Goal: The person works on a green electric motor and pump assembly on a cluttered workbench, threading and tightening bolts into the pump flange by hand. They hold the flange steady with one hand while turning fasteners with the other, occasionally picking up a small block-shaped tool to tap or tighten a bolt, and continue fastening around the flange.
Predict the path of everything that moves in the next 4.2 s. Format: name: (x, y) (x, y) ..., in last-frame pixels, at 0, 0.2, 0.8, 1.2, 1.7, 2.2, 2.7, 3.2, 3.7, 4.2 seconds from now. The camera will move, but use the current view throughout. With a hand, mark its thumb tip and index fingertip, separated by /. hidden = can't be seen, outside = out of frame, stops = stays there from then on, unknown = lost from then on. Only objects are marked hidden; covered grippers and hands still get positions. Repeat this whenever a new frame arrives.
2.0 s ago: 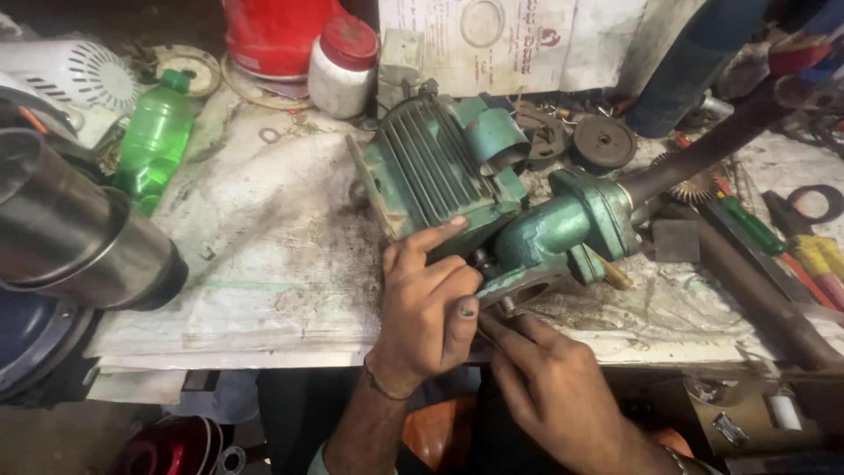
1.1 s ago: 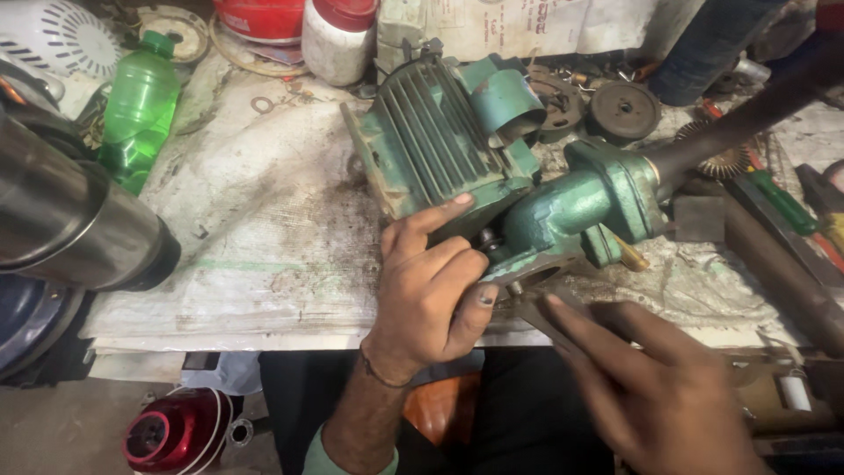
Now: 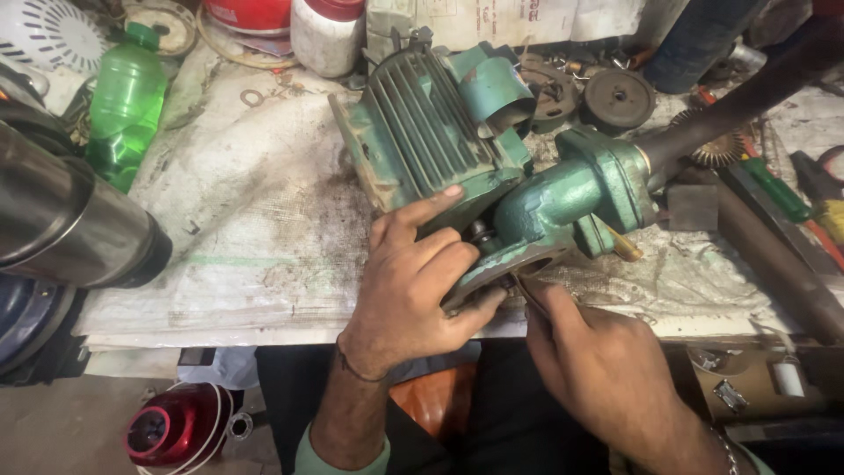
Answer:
small dark gray piece of sandpaper: (531, 296) (535, 301) (524, 295) (526, 294) (528, 293) (523, 321) (519, 302) (550, 300) (558, 282) (554, 265)
left hand: (495, 292)/(472, 268) (498, 300)/(472, 274) (492, 297)/(467, 268) (498, 291)/(471, 265) (496, 295)/(469, 265) (489, 290)/(465, 268) (488, 298)/(472, 268) (407, 14)/outside (420, 27)/outside (417, 30)/outside
right hand: (532, 325)/(542, 298) (536, 331)/(539, 290) (523, 325)/(532, 290) (524, 317)/(533, 287) (521, 315)/(528, 282) (521, 324)/(517, 293) (528, 317)/(517, 288) (554, 303)/(552, 279) (561, 289)/(567, 265) (554, 270)/(563, 245)

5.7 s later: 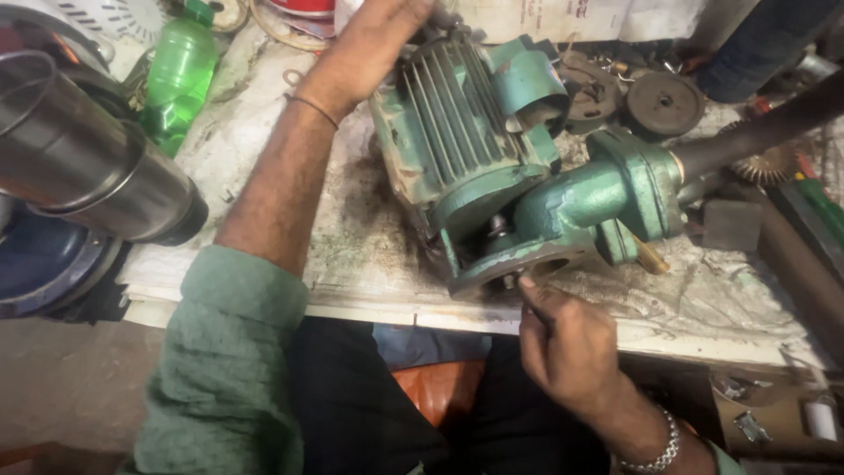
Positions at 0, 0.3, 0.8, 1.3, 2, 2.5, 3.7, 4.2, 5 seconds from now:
small dark gray piece of sandpaper: (534, 307) (529, 305) (531, 309) (551, 342) (562, 320) (551, 300) (531, 305) (555, 299) (549, 295)
left hand: outside/(438, 16) (441, 23)/(432, 28) (439, 10)/(432, 13) outside/(422, 18) (436, 10)/outside (440, 6)/(446, 5) (445, 3)/(443, 19) (501, 41)/outside (493, 258)/(479, 196)
right hand: (535, 310)/(537, 283) (528, 309)/(533, 286) (535, 313)/(533, 288) (545, 330)/(543, 305) (550, 314)/(574, 320) (539, 304)/(558, 300) (529, 315)/(547, 296) (537, 297)/(558, 281) (534, 294)/(547, 278)

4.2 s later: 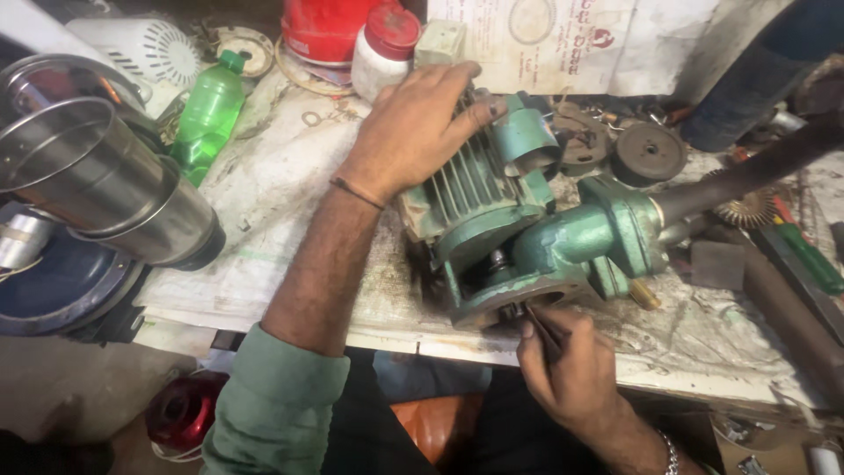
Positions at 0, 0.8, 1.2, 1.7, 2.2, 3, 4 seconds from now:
small dark gray piece of sandpaper: (542, 330) (537, 326) (522, 328) (531, 332) (512, 306) (527, 326) (523, 324)
left hand: (493, 109)/(471, 68) (484, 291)/(472, 237) (488, 311)/(474, 251) (492, 311)/(476, 249) (495, 308)/(471, 248) (497, 308)/(477, 258) (499, 309)/(481, 267)
right hand: (526, 328)/(545, 314) (524, 326)/(536, 311) (511, 319)/(526, 310) (516, 328)/(533, 319) (515, 310)/(516, 292) (520, 322)/(521, 300) (529, 330)/(523, 304)

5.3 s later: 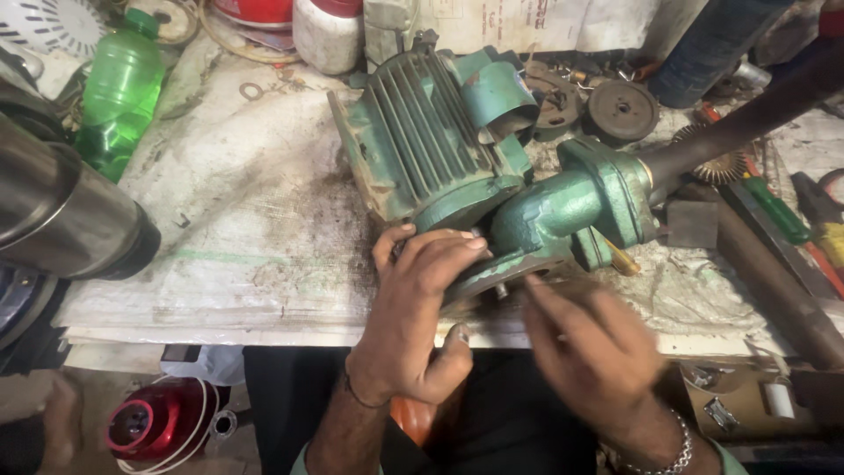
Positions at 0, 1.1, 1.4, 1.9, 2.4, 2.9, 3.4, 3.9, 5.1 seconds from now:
left hand: (462, 339)/(470, 245) (428, 299)/(434, 242) (427, 297)/(432, 241) (425, 296)/(433, 240) (426, 295)/(433, 241) (429, 296)/(436, 238) (430, 305)/(438, 246) (421, 308)/(432, 247) (420, 309)/(431, 245)
right hand: (530, 294)/(537, 276) (486, 339)/(472, 305) (511, 350)/(487, 308) (502, 352)/(506, 305) (490, 352)/(507, 297) (474, 355)/(491, 297) (467, 359)/(489, 307) (472, 352)/(483, 311) (493, 337)/(497, 306)

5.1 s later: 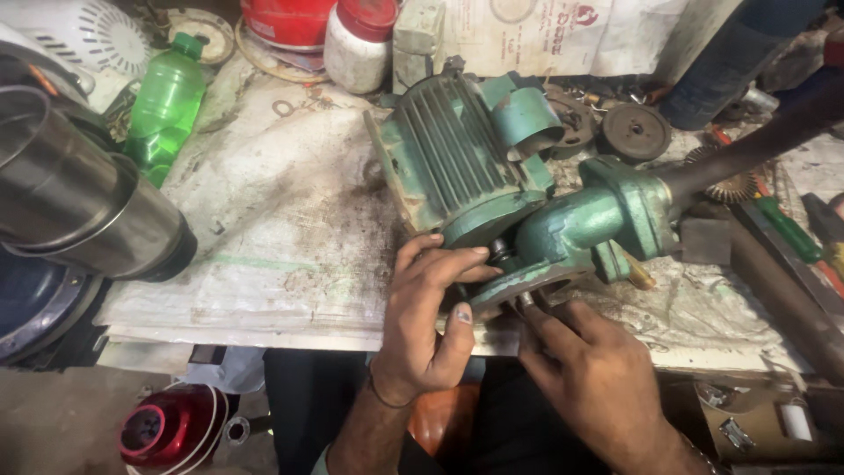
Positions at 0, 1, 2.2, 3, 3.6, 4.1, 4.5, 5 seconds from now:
small dark gray piece of sandpaper: (525, 314) (485, 326) (551, 299) (558, 303) (563, 308) stops
right hand: (524, 339)/(529, 310) (503, 346)/(498, 303) (549, 334)/(546, 296) (565, 343)/(557, 297) (582, 350)/(565, 304) (591, 359)/(570, 309) (597, 354)/(571, 309) (602, 349)/(572, 301)

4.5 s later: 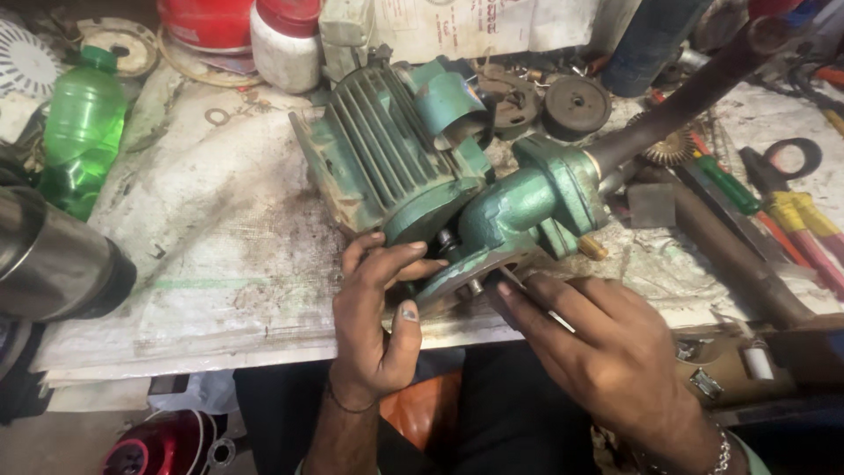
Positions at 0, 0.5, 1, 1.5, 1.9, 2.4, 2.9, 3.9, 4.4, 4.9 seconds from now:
small dark gray piece of sandpaper: (505, 290) (506, 284) (506, 286) (507, 286) (505, 285) (506, 287) (508, 287) (487, 314) (486, 314) (477, 305)
right hand: (536, 328)/(505, 289) (542, 322)/(508, 281) (544, 324)/(508, 285) (543, 320)/(510, 286) (541, 318)/(507, 283) (534, 315)/(511, 280) (537, 324)/(510, 285) (508, 345)/(489, 295) (509, 341)/(503, 292) (508, 331)/(495, 289)

